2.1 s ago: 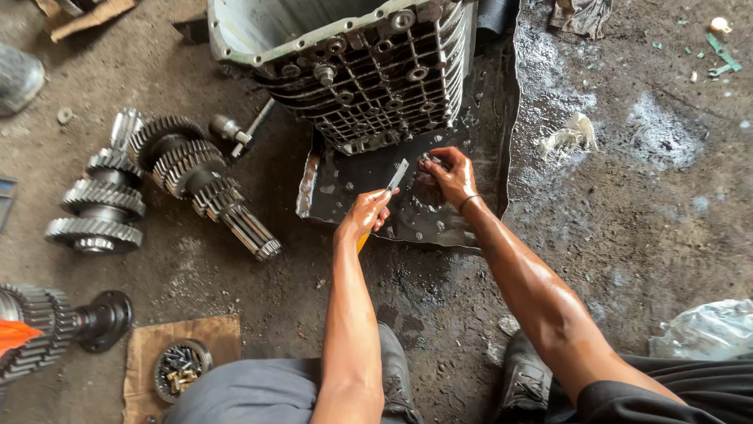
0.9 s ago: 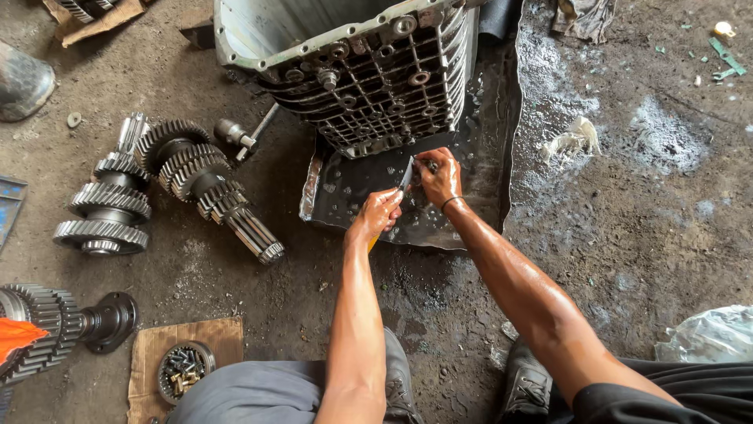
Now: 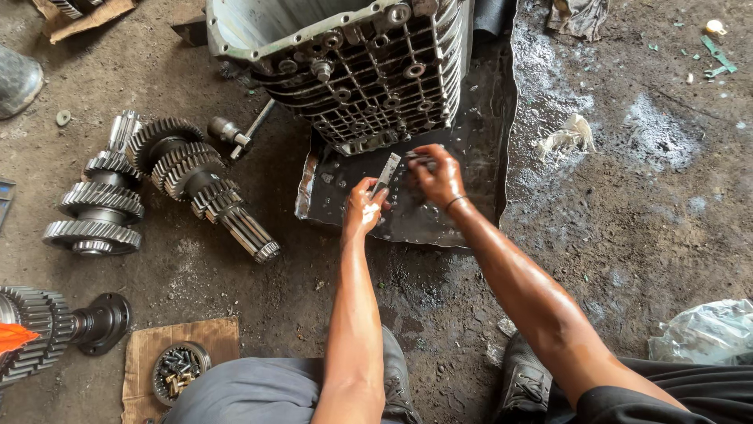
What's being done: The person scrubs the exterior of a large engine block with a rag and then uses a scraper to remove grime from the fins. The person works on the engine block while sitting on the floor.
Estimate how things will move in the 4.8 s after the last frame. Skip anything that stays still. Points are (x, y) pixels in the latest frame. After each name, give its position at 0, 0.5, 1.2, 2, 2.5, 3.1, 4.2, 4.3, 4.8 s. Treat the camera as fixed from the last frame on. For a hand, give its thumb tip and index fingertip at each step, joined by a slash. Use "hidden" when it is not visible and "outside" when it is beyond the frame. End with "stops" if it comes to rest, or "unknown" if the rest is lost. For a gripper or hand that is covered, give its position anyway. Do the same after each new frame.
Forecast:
yellow hacksaw-blade scraper: (375, 197) (384, 198) (392, 193) (377, 196) (403, 181) (463, 148) (502, 137) (502, 138) (498, 127)
dirty gray rag: (420, 165) (407, 183) (422, 160) (428, 174) (441, 186) stops
large ribbed metal engine block: (353, 65) (353, 65) (353, 65) (353, 65) (353, 65) (430, 6) (378, 40) (374, 42) (371, 38)
left hand: (387, 191)/(383, 185) (397, 192)/(393, 185) (402, 192)/(396, 178) (389, 190)/(385, 183) (407, 181)/(404, 170) (450, 26)/outside (432, 27)/outside stops
right hand: (419, 171)/(419, 162) (409, 171)/(408, 171) (420, 170)/(417, 169) (413, 174)/(415, 169) (429, 155)/(424, 154) (465, 114)/(463, 114) (469, 108)/(476, 116) stops

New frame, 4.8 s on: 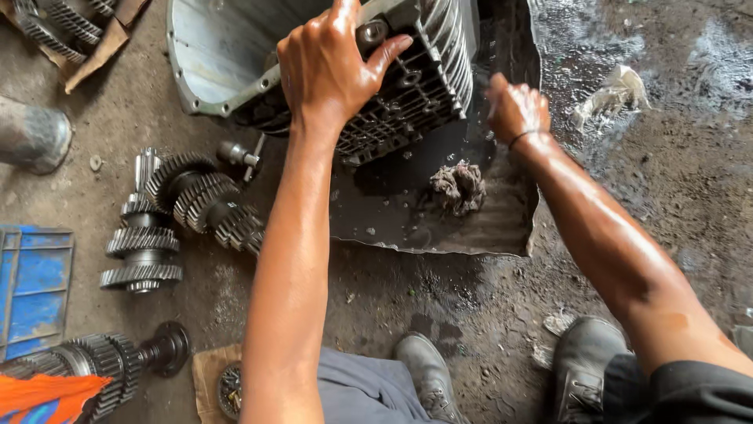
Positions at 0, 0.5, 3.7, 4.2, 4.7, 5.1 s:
yellow hacksaw-blade scraper: (518, 114) (511, 103) (524, 40) (522, 41) (527, 45) (539, 33)
left hand: (407, 41)/(352, 1) (408, 37)/outside (404, 37)/(358, 11) (412, 37)/(365, 16) (412, 39)/(362, 8) (406, 44)/outside
right hand: (483, 95)/(492, 103) (488, 84)/(493, 83) (485, 71)/(487, 76) (481, 71)/(487, 80) (484, 70)/(492, 74) (484, 72)/(496, 82)

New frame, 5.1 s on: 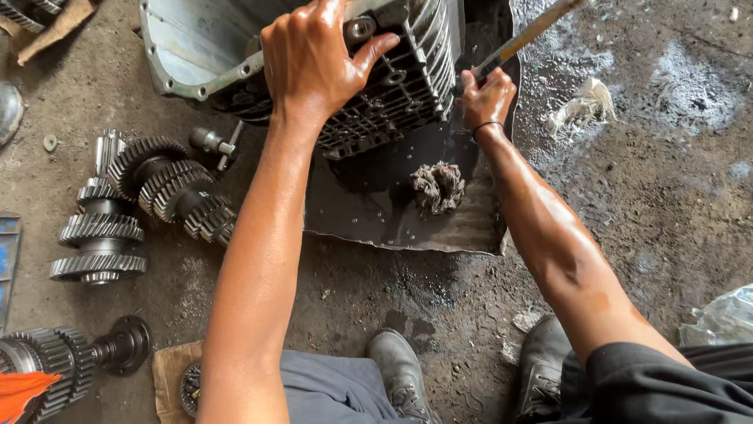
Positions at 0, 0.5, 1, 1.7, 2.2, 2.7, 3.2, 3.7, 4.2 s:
yellow hacksaw-blade scraper: (518, 44) (512, 43) (507, 38) (518, 50) (515, 89) (519, 70) (509, 57) (453, 125) (388, 207)
large ribbed metal engine block: (315, 57) (315, 60) (312, 60) (319, 36) (349, 18) (380, 4) outside outside (352, 21)
left hand: (392, 49)/outside (397, 46)/(345, 2) (391, 42)/(340, 5) (403, 34)/(343, 12) (405, 32)/(346, 12) (412, 29)/(351, 14) (418, 28)/(357, 11) (411, 24)/outside (397, 34)/(340, 8)
right hand: (465, 78)/(477, 89) (463, 79)/(472, 87) (460, 77)/(465, 89) (458, 79)/(462, 85) (460, 78)/(462, 85) (462, 82)/(459, 87) (451, 93)/(456, 103) (431, 171)/(437, 170) (404, 224)/(419, 229)

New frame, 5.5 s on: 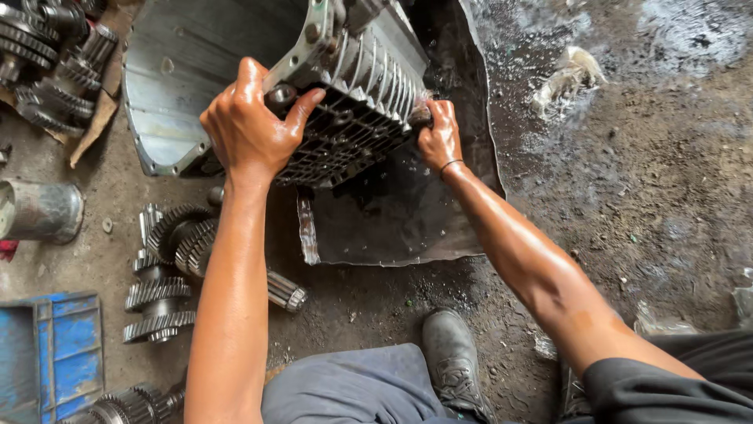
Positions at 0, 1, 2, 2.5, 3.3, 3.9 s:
yellow hacksaw-blade scraper: hidden hidden (391, 195) (449, 173) (477, 79) (477, 77)
dirty gray rag: (420, 113) (440, 94) (453, 138) (453, 138) (453, 138) hidden
large ribbed metal engine block: (280, 77) (309, 68) (278, 89) (272, 113) (276, 119) (272, 127)
left hand: (323, 92)/(266, 88) (328, 88)/(277, 92) (319, 95)/(263, 93) (311, 93)/(268, 75) (328, 92)/(287, 85) (323, 109)/(285, 99)
right hand: (438, 127)/(430, 105) (430, 115)/(431, 104) (415, 209)/(424, 194) (452, 193)/(455, 187) (436, 105)/(445, 101) (442, 98)/(450, 101)

